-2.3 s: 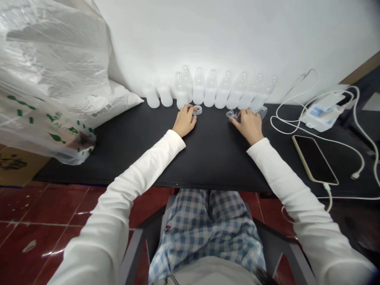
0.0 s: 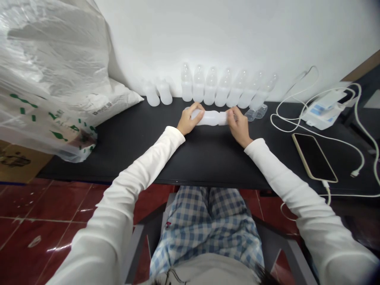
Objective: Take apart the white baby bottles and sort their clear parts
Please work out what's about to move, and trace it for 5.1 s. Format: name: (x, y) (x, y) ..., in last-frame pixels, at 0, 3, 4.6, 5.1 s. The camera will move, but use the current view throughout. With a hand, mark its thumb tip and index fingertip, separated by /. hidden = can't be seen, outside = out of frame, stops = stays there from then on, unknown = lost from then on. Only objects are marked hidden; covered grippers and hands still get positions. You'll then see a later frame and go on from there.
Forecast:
white baby bottle body: (206, 118) (196, 110) (200, 114) (202, 116)
clear bottle cap: (229, 118) (222, 114) hidden (245, 117)
translucent screw ring: (223, 118) (210, 112) (214, 118) (216, 120)
clear bottle nipple: hidden (217, 113) (222, 120) (220, 121)
left hand: (205, 111)/(203, 113) (179, 93)/(190, 104) (189, 96)/(195, 108) (193, 98)/(197, 109)
right hand: (227, 109)/(224, 117) (224, 116)/(220, 110) (225, 113)/(226, 112) (216, 117)/(219, 123)

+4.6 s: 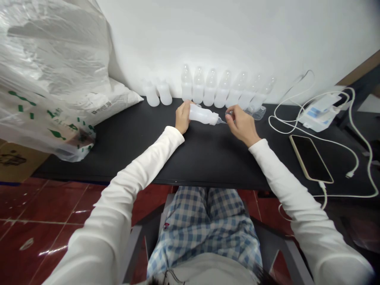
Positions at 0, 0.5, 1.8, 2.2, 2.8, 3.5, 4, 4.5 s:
white baby bottle body: (200, 115) (202, 116) hidden hidden hidden (191, 96) (176, 91) (166, 94)
right hand: (225, 114)/(226, 113) (216, 118)/(218, 124) (211, 128)/(214, 115) (213, 126)/(214, 118) (214, 123)/(216, 120) (214, 126)/(217, 114) stops

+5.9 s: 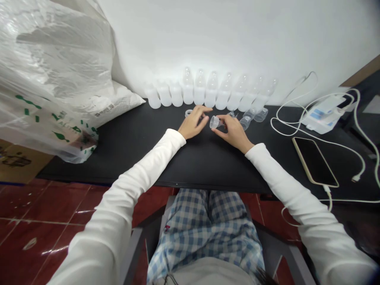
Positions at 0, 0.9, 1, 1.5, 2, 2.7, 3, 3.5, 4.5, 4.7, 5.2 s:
translucent screw ring: (214, 123) (212, 122) (211, 123) (182, 107) (184, 110) hidden hidden hidden (187, 110) stops
white baby bottle body: (188, 93) (188, 93) (188, 93) (188, 93) (188, 93) (188, 93) (188, 93) (197, 103) (214, 122) (212, 122) (201, 126)
clear bottle cap: (188, 74) (188, 74) (188, 74) (188, 74) (188, 74) (188, 74) (188, 74) (202, 88) (232, 121) (232, 121) (225, 119)
translucent screw ring: (188, 81) (188, 81) (188, 81) (188, 81) (188, 81) hidden hidden hidden (224, 122) (224, 122) (217, 120)
left hand: (207, 116)/(210, 109) (214, 124)/(217, 119) (214, 122)/(216, 120) (188, 100)/(183, 101) (187, 109)/(181, 106) (193, 97)/(192, 81) (194, 94)/(191, 79) unknown
right hand: (213, 128)/(214, 118) (215, 125)/(216, 128) (216, 125)/(216, 129) (224, 121)/(220, 118) (229, 125)/(223, 123) (228, 119)/(222, 117) (228, 119)/(222, 117) (226, 119)/(222, 117) (227, 112)/(227, 120) (226, 112)/(229, 121) (221, 124)/(218, 123)

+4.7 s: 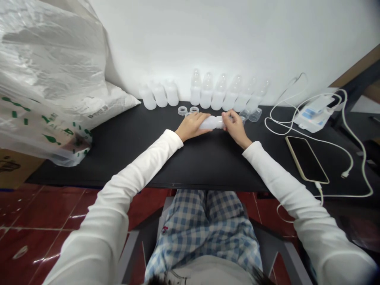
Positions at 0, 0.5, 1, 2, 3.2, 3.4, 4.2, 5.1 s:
white baby bottle body: (207, 123) (197, 126) (197, 126) (183, 100) (184, 95) stops
clear bottle cap: (227, 121) (220, 119) (222, 121) (215, 133) (225, 120) (225, 122) (224, 125) (222, 125)
translucent screw ring: (220, 122) (212, 121) (213, 121) (209, 131) (217, 120) (217, 124) (215, 126) (212, 126)
left hand: (211, 130)/(209, 115) (206, 118)/(205, 127) (206, 115)/(205, 127) (183, 86)/(191, 94) (207, 113)/(205, 117) (220, 122)/(214, 125) (214, 119)/(209, 127) (210, 127)/(209, 128)
right hand: (221, 112)/(225, 121) (217, 125)/(213, 123) (218, 119)/(216, 123) (208, 137)/(207, 129) (221, 116)/(223, 113) (221, 116)/(218, 119) (216, 119)/(217, 124) (214, 120)/(217, 124)

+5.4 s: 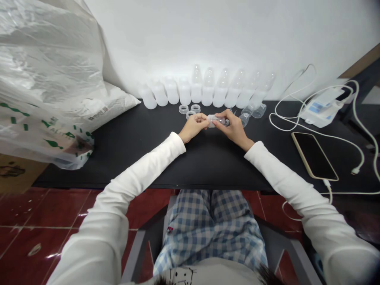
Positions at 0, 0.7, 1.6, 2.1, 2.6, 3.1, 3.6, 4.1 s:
clear bottle cap: (223, 122) (223, 118) (221, 120) (218, 124) (214, 124) (220, 122) (241, 120) (257, 118)
clear bottle nipple: hidden hidden hidden hidden hidden (217, 122) (212, 121) (213, 115)
left hand: (210, 123)/(208, 123) (209, 126)/(210, 124) (205, 124)/(207, 124) (211, 114)/(204, 122) (206, 113)/(202, 123) (212, 114)/(207, 122) (206, 109)/(203, 118) (203, 112)/(202, 115)
right hand: (212, 122)/(216, 119) (218, 116)/(219, 113) (212, 123)/(215, 116) (210, 129)/(210, 118) (218, 127)/(209, 131) (214, 123)/(213, 117) (235, 112)/(229, 107) (256, 110)/(266, 108)

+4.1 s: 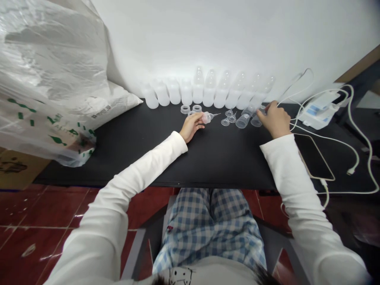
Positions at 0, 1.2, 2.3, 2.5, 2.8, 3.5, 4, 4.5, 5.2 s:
translucent screw ring: (206, 118) (213, 123) (182, 117) (184, 117) (182, 118) (178, 119) stops
clear bottle nipple: (214, 116) (219, 125) (231, 122) (232, 123) hidden hidden hidden hidden hidden
white baby bottle with clear cap: (198, 86) (198, 86) (198, 86) (198, 86) (198, 86) (198, 86) (199, 86) (201, 86) (230, 116)
left hand: (204, 112)/(204, 115) (216, 125)/(217, 119) (188, 117)/(181, 114) (188, 119)/(182, 116) (196, 117)/(197, 107) (194, 115)/(196, 107) (204, 84)/(204, 64) (212, 76)/(205, 66) (221, 126)/(224, 110)
right hand: (256, 111)/(265, 109) (212, 128)/(220, 127) (235, 125)/(230, 120) (237, 122)/(231, 116) (219, 125)/(213, 119) (217, 126)/(213, 121) (217, 127)/(211, 123) (218, 126)/(212, 125) (223, 119)/(231, 109)

